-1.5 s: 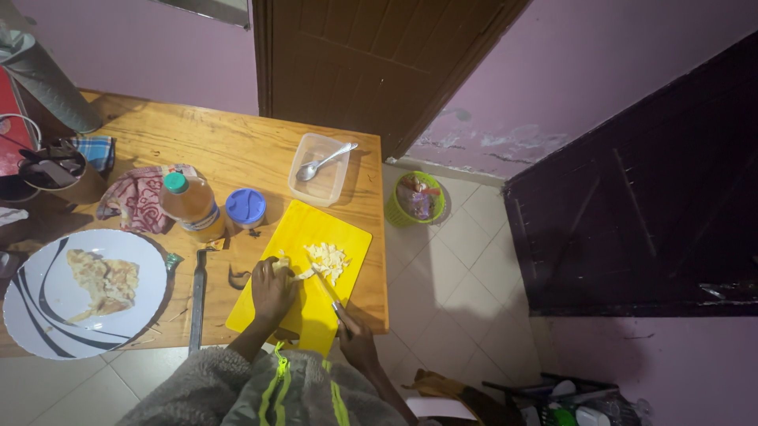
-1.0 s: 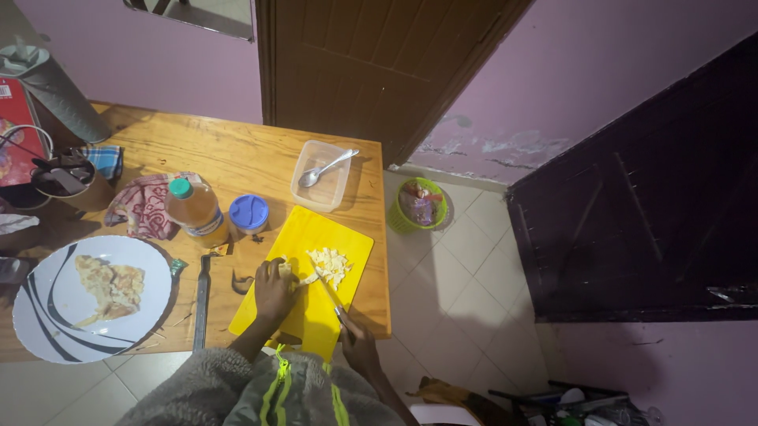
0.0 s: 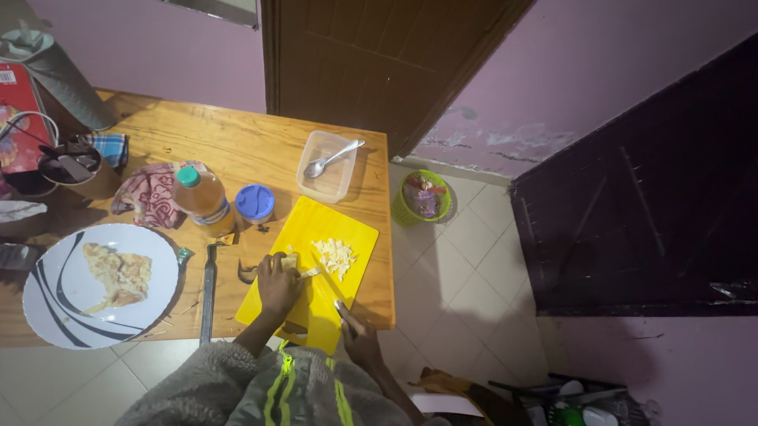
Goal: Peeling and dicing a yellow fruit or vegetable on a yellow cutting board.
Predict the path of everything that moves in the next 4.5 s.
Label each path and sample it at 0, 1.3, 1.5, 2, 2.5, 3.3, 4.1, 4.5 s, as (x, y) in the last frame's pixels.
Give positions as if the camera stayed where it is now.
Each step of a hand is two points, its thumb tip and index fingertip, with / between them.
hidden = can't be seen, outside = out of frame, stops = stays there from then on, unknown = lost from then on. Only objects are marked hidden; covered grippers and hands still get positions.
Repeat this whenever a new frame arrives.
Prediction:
kitchen knife with steel blade: (333, 296) (331, 296) (324, 299) (319, 299) (327, 299) (349, 285) (317, 297) (313, 297)
small pale yellow food slice: (293, 264) (288, 266) (291, 263) (290, 263) (292, 265) (310, 253) (291, 275) (292, 270)
left hand: (301, 280)/(296, 276) (302, 280)/(294, 277) (298, 279)/(293, 273) (297, 279)/(293, 274) (301, 278)/(294, 272) (314, 265)/(308, 245) (290, 288)/(280, 259) (294, 287)/(282, 259)
right hand: (343, 321)/(339, 303) (339, 318)/(336, 299) (333, 320)/(329, 302) (326, 321)/(324, 301) (334, 323)/(331, 303) (351, 309)/(353, 291) (326, 321)/(324, 301) (323, 321)/(319, 300)

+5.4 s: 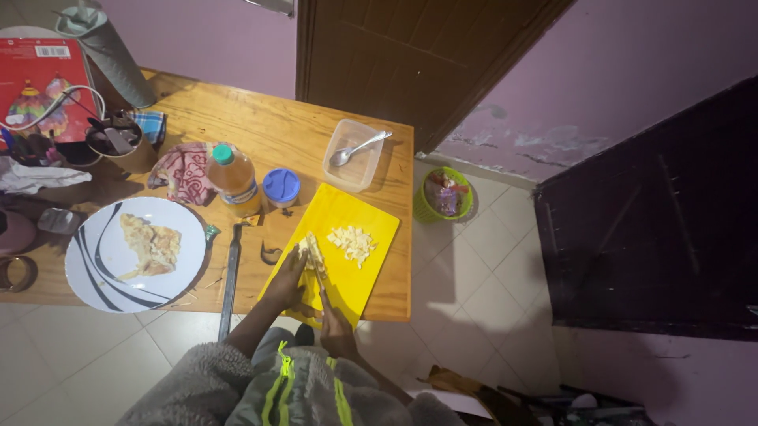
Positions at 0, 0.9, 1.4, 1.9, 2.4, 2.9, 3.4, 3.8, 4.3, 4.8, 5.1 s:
kitchen knife with steel blade: (320, 284) (320, 275) (330, 296) (327, 282) (330, 280) (338, 281) (344, 280) (354, 286) (340, 292) stops
small pale yellow food slice: (311, 253) (314, 253) (314, 252) (315, 253) (314, 252) (316, 256) (322, 259) (327, 252) (317, 258) stops
left hand: (302, 290)/(307, 251) (301, 291)/(308, 252) (302, 287)/(310, 249) (302, 290)/(308, 250) (303, 293)/(308, 253) (304, 296)/(317, 257) (311, 298)/(312, 259) (321, 271)/(328, 260) (312, 265)/(310, 256) stops
right hand: (326, 316)/(324, 289) (322, 305)/(324, 277) (333, 325)/(332, 299) (328, 311)/(328, 282) (334, 310)/(333, 285) (343, 307)/(345, 283) (347, 308)/(351, 283) (357, 316)/(363, 293) (346, 320)/(347, 297) stops

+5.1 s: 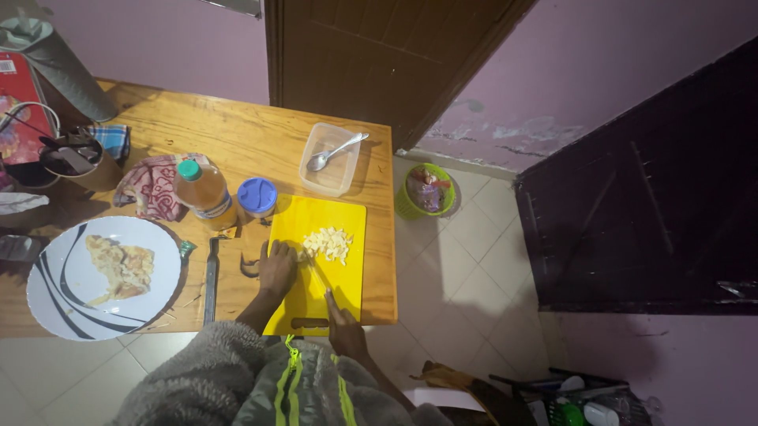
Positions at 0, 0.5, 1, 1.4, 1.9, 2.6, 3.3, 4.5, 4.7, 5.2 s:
kitchen knife with steel blade: (326, 286) (327, 282) (320, 286) (325, 281) (322, 281) (319, 278) (316, 276) (321, 272) (310, 280) (306, 276)
right hand: (333, 317)/(330, 292) (332, 308)/(330, 284) (325, 310)/(325, 286) (325, 309)/(325, 285) (326, 307)/(327, 282) (322, 305)/(322, 281) (320, 303)/(320, 279) (326, 298)/(326, 275) (318, 305)/(316, 281) (316, 308)/(313, 282)

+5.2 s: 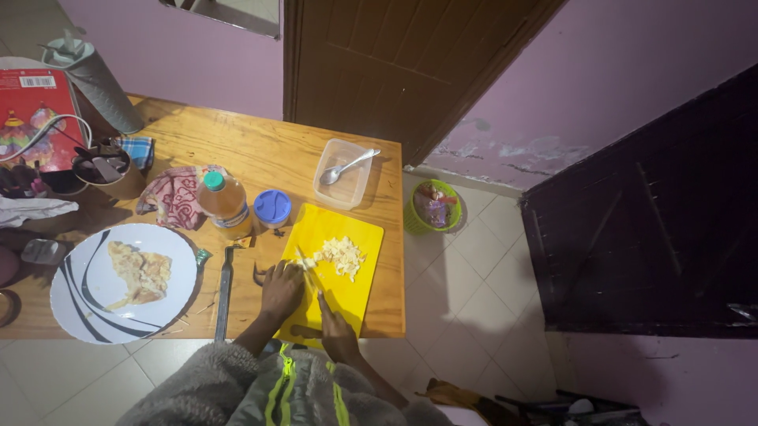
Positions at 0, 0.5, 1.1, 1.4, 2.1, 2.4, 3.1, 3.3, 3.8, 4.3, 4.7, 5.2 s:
kitchen knife with steel blade: (316, 290) (339, 302) (323, 303) (328, 296) (323, 299) (325, 301) (321, 301) (321, 298) (333, 301) (323, 306) stops
small pale yellow food slice: (303, 264) (300, 266) (298, 272) (296, 278) (296, 280) (297, 282) (300, 276) (301, 273) (297, 277) (298, 280) stops
left hand: (302, 286)/(301, 270) (302, 287)/(304, 271) (300, 291)/(295, 260) (301, 306)/(291, 273) (289, 304)/(286, 272) (290, 305)/(287, 271) (296, 285)/(292, 277) (297, 285)/(294, 274) (288, 288)/(290, 270) (289, 290)/(294, 275) (291, 285)/(298, 273) (293, 287)/(301, 277)
right hand: (325, 323)/(323, 297) (346, 333)/(344, 307) (333, 326)/(329, 303) (335, 322)/(332, 300) (333, 324)/(331, 303) (333, 325)/(331, 303) (329, 326)/(327, 304) (326, 326)/(324, 305) (334, 325)/(332, 304) (330, 331)/(328, 309) stops

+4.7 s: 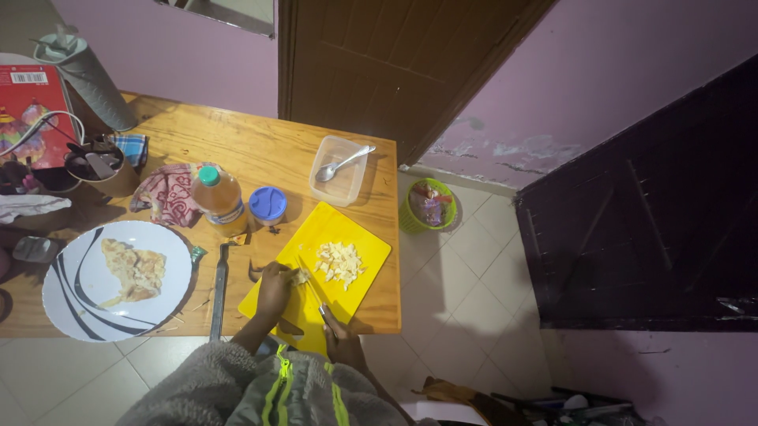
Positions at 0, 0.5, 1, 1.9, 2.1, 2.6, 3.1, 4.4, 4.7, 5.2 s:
kitchen knife with steel blade: (320, 303) (321, 304) (327, 297) (316, 308) (319, 303) (318, 303) (315, 304) (337, 307) (347, 304) (356, 293)
right hand: (325, 327)/(325, 305) (327, 329)/(324, 305) (332, 324)/(330, 302) (318, 331)/(319, 305) (323, 330)/(324, 305) (327, 330)/(325, 306) (322, 330)/(320, 307) (343, 331)/(341, 307) (352, 327)/(350, 305) (361, 315)/(360, 294)

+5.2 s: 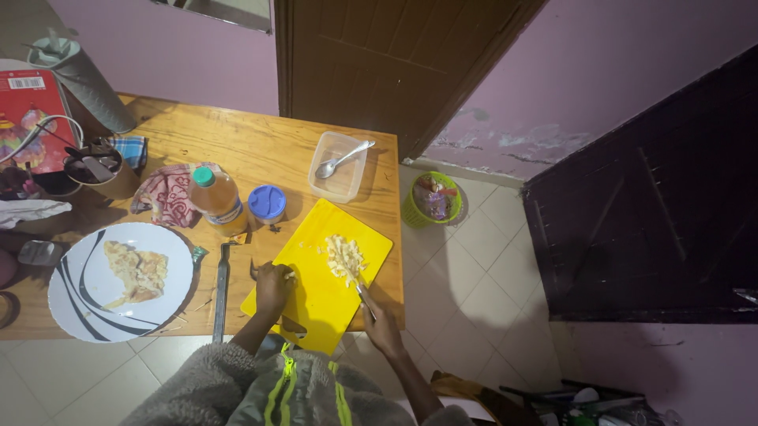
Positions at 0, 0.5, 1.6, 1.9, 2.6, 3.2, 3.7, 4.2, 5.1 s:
kitchen knife with steel blade: (358, 285) (359, 279) (357, 279) (321, 287) (307, 290) (309, 288) (312, 288) (335, 289) (352, 296)
large pale yellow browned food slice: (137, 272) (137, 272) (137, 272) (137, 272) (143, 265) (129, 255) (128, 260) (229, 247) (317, 269)
left hand: (290, 280)/(288, 271) (289, 281)/(288, 272) (304, 268)/(306, 252) (209, 299)/(212, 286) (187, 290)/(176, 279) (152, 263)/(143, 262) (122, 246)/(133, 249) (234, 235)/(234, 238) (320, 301)/(322, 256)
right hand: (363, 307)/(362, 285) (367, 298)/(367, 278) (363, 302)/(363, 281) (332, 305)/(328, 281) (322, 309)/(315, 287) (323, 308)/(317, 286) (325, 309)/(320, 286) (342, 311)/(342, 287) (354, 318)/(360, 296)

